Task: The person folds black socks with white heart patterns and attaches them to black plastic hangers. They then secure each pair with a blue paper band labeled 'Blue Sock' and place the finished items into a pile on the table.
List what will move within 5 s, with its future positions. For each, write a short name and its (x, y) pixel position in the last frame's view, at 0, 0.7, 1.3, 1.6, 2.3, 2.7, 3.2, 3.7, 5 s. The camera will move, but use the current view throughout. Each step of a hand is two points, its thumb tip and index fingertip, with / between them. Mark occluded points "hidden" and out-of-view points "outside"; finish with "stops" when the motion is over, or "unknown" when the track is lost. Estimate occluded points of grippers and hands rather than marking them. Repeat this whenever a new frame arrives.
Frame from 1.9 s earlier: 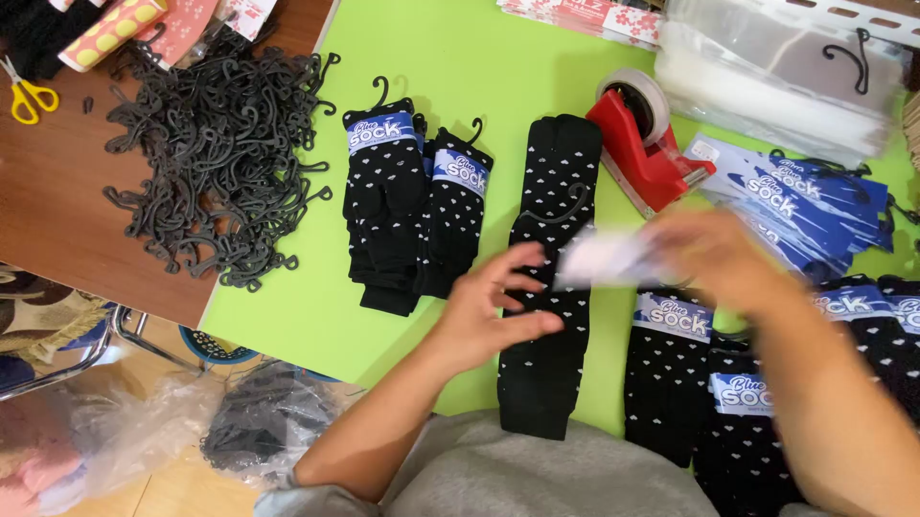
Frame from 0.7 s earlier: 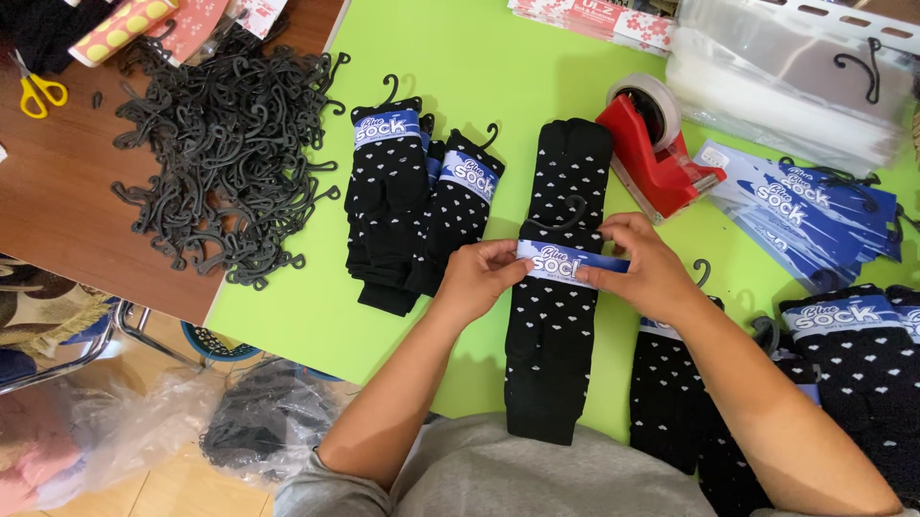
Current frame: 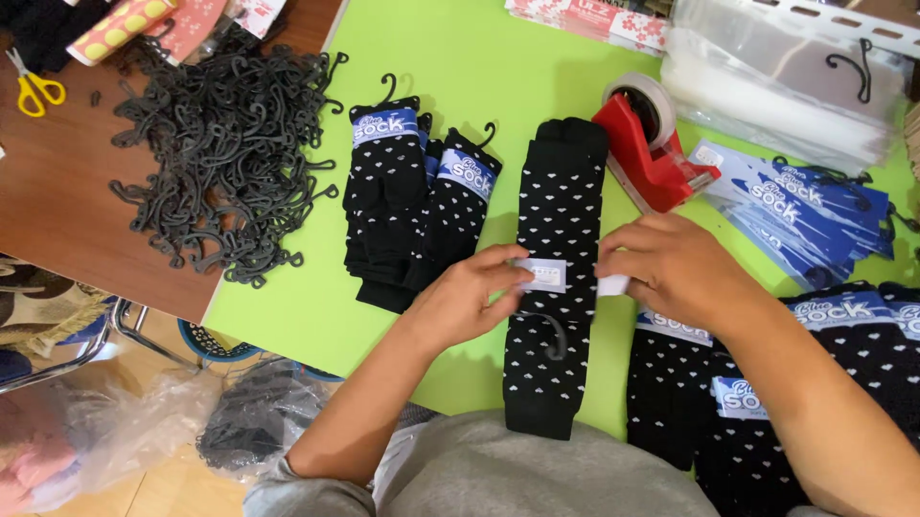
black heart-patterned sock pair: (559, 230) (559, 224) (558, 220) (560, 219) (490, 214) (417, 198) stops
black heart-patterned sock pair: (567, 159) (567, 159) (567, 159) (567, 159) (567, 159) (552, 281) (553, 282) (549, 295) (557, 289)
Blue Sock paper band: (553, 276) (559, 277) (558, 275) (560, 278) (499, 169) (421, 139) stops
black plastic hanger: (553, 330) (552, 330) (553, 330) (557, 333) (557, 82) (438, 94) stops
black plastic hanger: (855, 68) (855, 68) (855, 68) (855, 68) (855, 68) (855, 68) (855, 68) (855, 68) (614, 179)
left hand: (511, 292)/(527, 281) (545, 298)/(550, 270) (549, 290)/(550, 263) (552, 295)/(551, 265) (474, 209)/(468, 178) (437, 204)/(428, 174) (562, 277)/(564, 241) (510, 235)/(535, 224) (587, 215)/(594, 220)
right hand: (612, 283)/(610, 277) (575, 276)/(561, 242) (699, 211)/(691, 212) (623, 264)/(606, 218) (597, 147)/(584, 122) (578, 127)/(581, 126) (588, 140)/(586, 128) (554, 366)/(529, 349) (600, 201)/(581, 133)

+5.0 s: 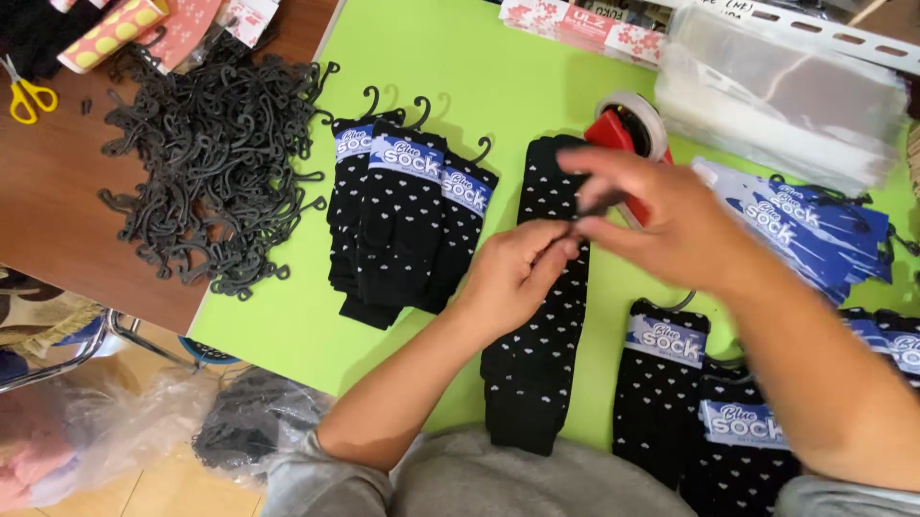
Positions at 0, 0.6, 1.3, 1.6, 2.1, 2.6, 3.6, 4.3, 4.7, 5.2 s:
black heart-patterned sock pair: (538, 316) (540, 330) (537, 334) (537, 334) (538, 340) (538, 340) (542, 344) (541, 254) (543, 260) (563, 250)
Blue Sock paper band: hidden hidden hidden (755, 220) (539, 289) (556, 292) (559, 293) (539, 286) (539, 298) (551, 297)
black plastic hanger: (597, 208) (547, 237) (560, 248) (560, 248) (560, 248) (560, 248) (565, 250) (553, 350) (555, 357) (538, 355)
left hand: (568, 244)/(576, 248) (557, 284)/(539, 254) (532, 281)/(518, 245) (526, 280)/(513, 244) (526, 297)/(519, 260) (503, 277)/(495, 248) (529, 295)/(513, 271) (508, 306)/(524, 294) (525, 328)/(531, 299) (522, 305)/(535, 280)
right hand: (583, 228)/(563, 160) (550, 237)/(546, 233) (754, 172)/(747, 165) (747, 204)/(763, 204) (562, 306)/(552, 277) (589, 296)/(595, 256) (575, 301)/(589, 262) (604, 310)/(568, 301) (609, 306)/(584, 305) (573, 302)/(566, 292)

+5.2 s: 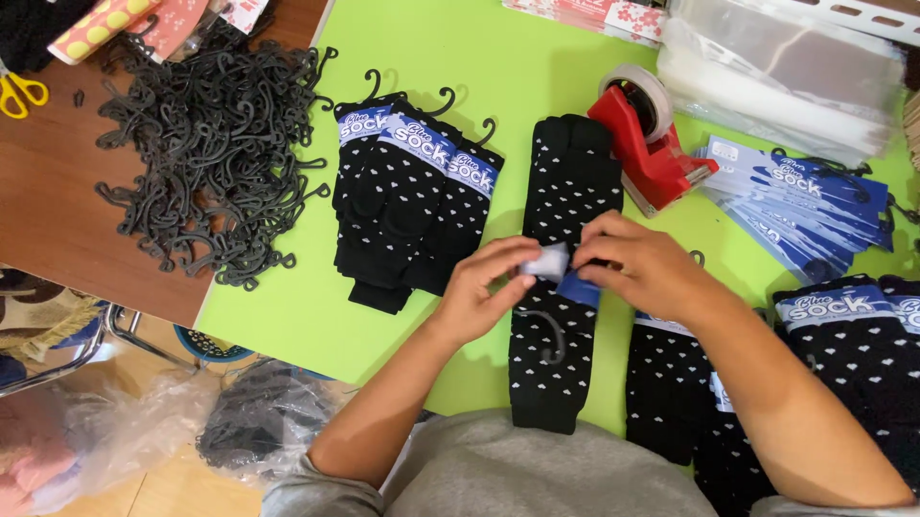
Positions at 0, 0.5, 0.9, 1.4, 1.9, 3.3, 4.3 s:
black heart-patterned sock pair: (572, 223) (568, 227) (568, 229) (567, 222) (574, 248) (433, 209) (433, 209)
black heart-patterned sock pair: (568, 161) (568, 161) (568, 161) (568, 161) (568, 161) (562, 289) (552, 305)
Blue Sock paper band: (561, 271) (560, 282) (560, 283) (550, 279) (569, 237) (439, 148) (439, 148)
black plastic hanger: (549, 330) (541, 332) (544, 335) (545, 334) hidden (449, 99) (449, 99)
left hand: (533, 280)/(546, 254) (544, 296)/(555, 278) (546, 294)/(560, 271) (549, 299)/(557, 273) (550, 281)/(535, 223) (579, 281)/(585, 234) (539, 235)/(521, 212)
right hand: (582, 276)/(575, 266) (675, 185)/(659, 181) (704, 196)/(713, 191) (567, 283)/(555, 219) (601, 255)/(599, 225) (625, 292)/(601, 277) (875, 186)/(865, 179)

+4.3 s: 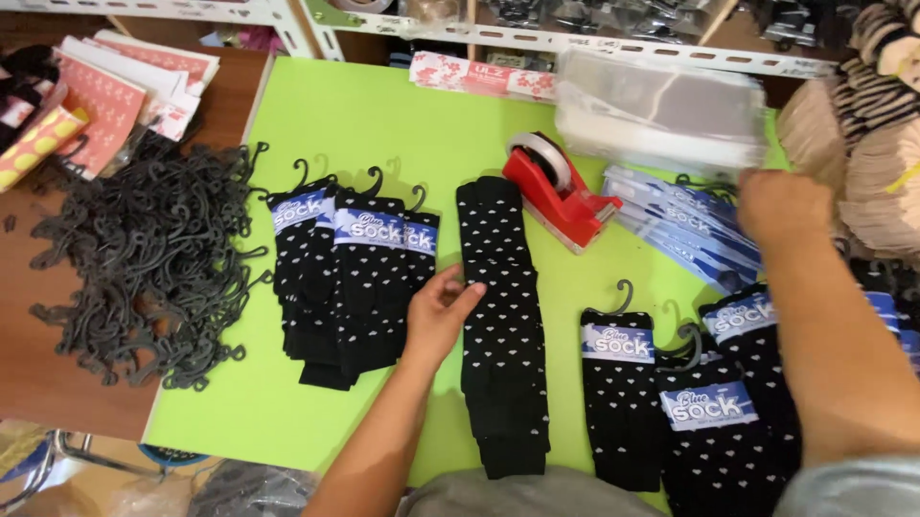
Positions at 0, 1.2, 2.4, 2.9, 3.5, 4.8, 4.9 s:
Blue Sock paper band: hidden hidden hidden hidden (679, 223) (507, 327) (496, 315)
left hand: (479, 287)/(462, 267) (486, 290)/(477, 269) (527, 330)/(505, 267) (527, 327)/(510, 278) (475, 316)/(462, 297) (504, 339)/(491, 302) (466, 307)/(458, 289)
right hand: (760, 198)/(752, 193) (657, 181)/(642, 171) (520, 273)/(522, 264) (671, 199)/(667, 193) (668, 217)/(674, 200) (538, 361)/(534, 333) (542, 344)/(526, 308)

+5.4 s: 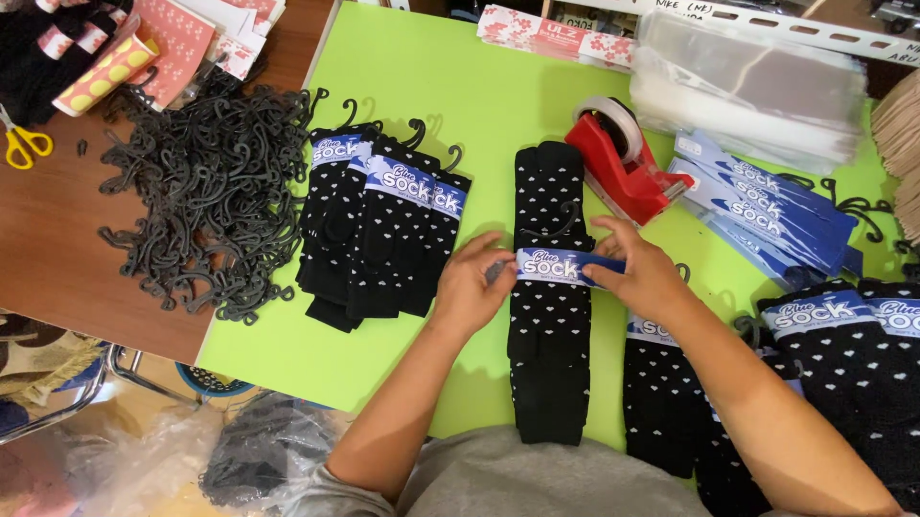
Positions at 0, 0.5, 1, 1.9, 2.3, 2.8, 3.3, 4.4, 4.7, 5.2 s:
black heart-patterned sock pair: (551, 323) (577, 253) (553, 250) (549, 248) (549, 249) (547, 243) (449, 252) stops
black heart-patterned sock pair: (549, 180) (549, 180) hidden hidden hidden hidden (549, 293) (553, 328) (545, 331) (549, 324)
Blue Sock paper band: (558, 267) (556, 265) (547, 288) (553, 292) (552, 293) (550, 287) (442, 199) (457, 207) stops
black plastic hanger: (556, 227) (614, 284) (566, 346) (558, 346) (556, 348) (558, 345) (449, 158) (483, 169) stops
left hand: (513, 266)/(513, 257) (535, 260)/(531, 229) (528, 312)/(533, 293) (540, 310)/(549, 285) (542, 312)/(546, 283) (540, 307)/(544, 280) (435, 241)/(402, 172) (554, 314)/(568, 269) (529, 296)/(499, 252) (522, 300)/(505, 315)
right hand: (586, 274)/(595, 225) (621, 256)/(630, 249) (609, 292)/(596, 283) (666, 176)/(658, 182) (690, 228)/(681, 218) (603, 280)/(583, 223) (551, 160)/(547, 127) (641, 333)/(611, 306) (828, 199)/(794, 166) (817, 180)/(816, 179)

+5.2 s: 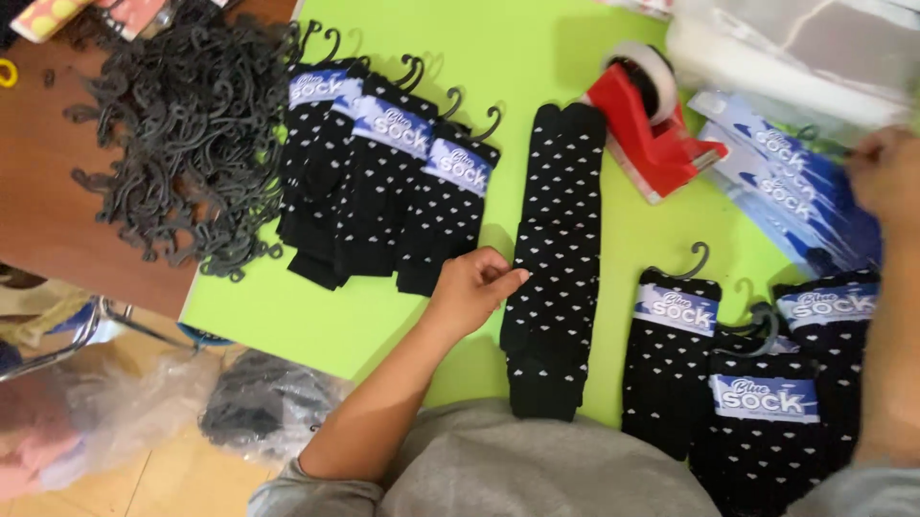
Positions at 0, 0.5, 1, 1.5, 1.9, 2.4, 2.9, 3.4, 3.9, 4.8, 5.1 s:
black heart-patterned sock pair: (552, 299) (555, 314) (556, 308) (555, 318) (556, 318) (557, 315) (547, 317) (550, 326) (550, 326) (566, 217) (570, 212)
Blue Sock paper band: hidden hidden hidden hidden hidden hidden (758, 182) (628, 252) (569, 264) (565, 276) (561, 269)
black plastic hanger: hidden (572, 221) (562, 226) (566, 251) (564, 253) (569, 228) (582, 218) (582, 218) (582, 218) (546, 330) (550, 330)
left hand: (525, 273)/(506, 287) (570, 256)/(574, 266) (550, 253)/(535, 238) (581, 276)/(572, 249) (563, 270)/(565, 244) (547, 252)/(540, 230) (546, 246)/(522, 197) (575, 317)/(559, 225) (530, 259)/(524, 246) (509, 275)/(532, 270) (533, 288)/(542, 264)
right hand: (857, 156)/(856, 154) (576, 234)/(568, 202) (585, 231)/(582, 210) (593, 247)/(579, 245) (613, 251)/(584, 249) (790, 134)/(772, 122) (765, 162)/(776, 150) (656, 246)/(638, 244) (594, 267)/(605, 229) (623, 285)/(617, 282) (586, 266)/(590, 266)

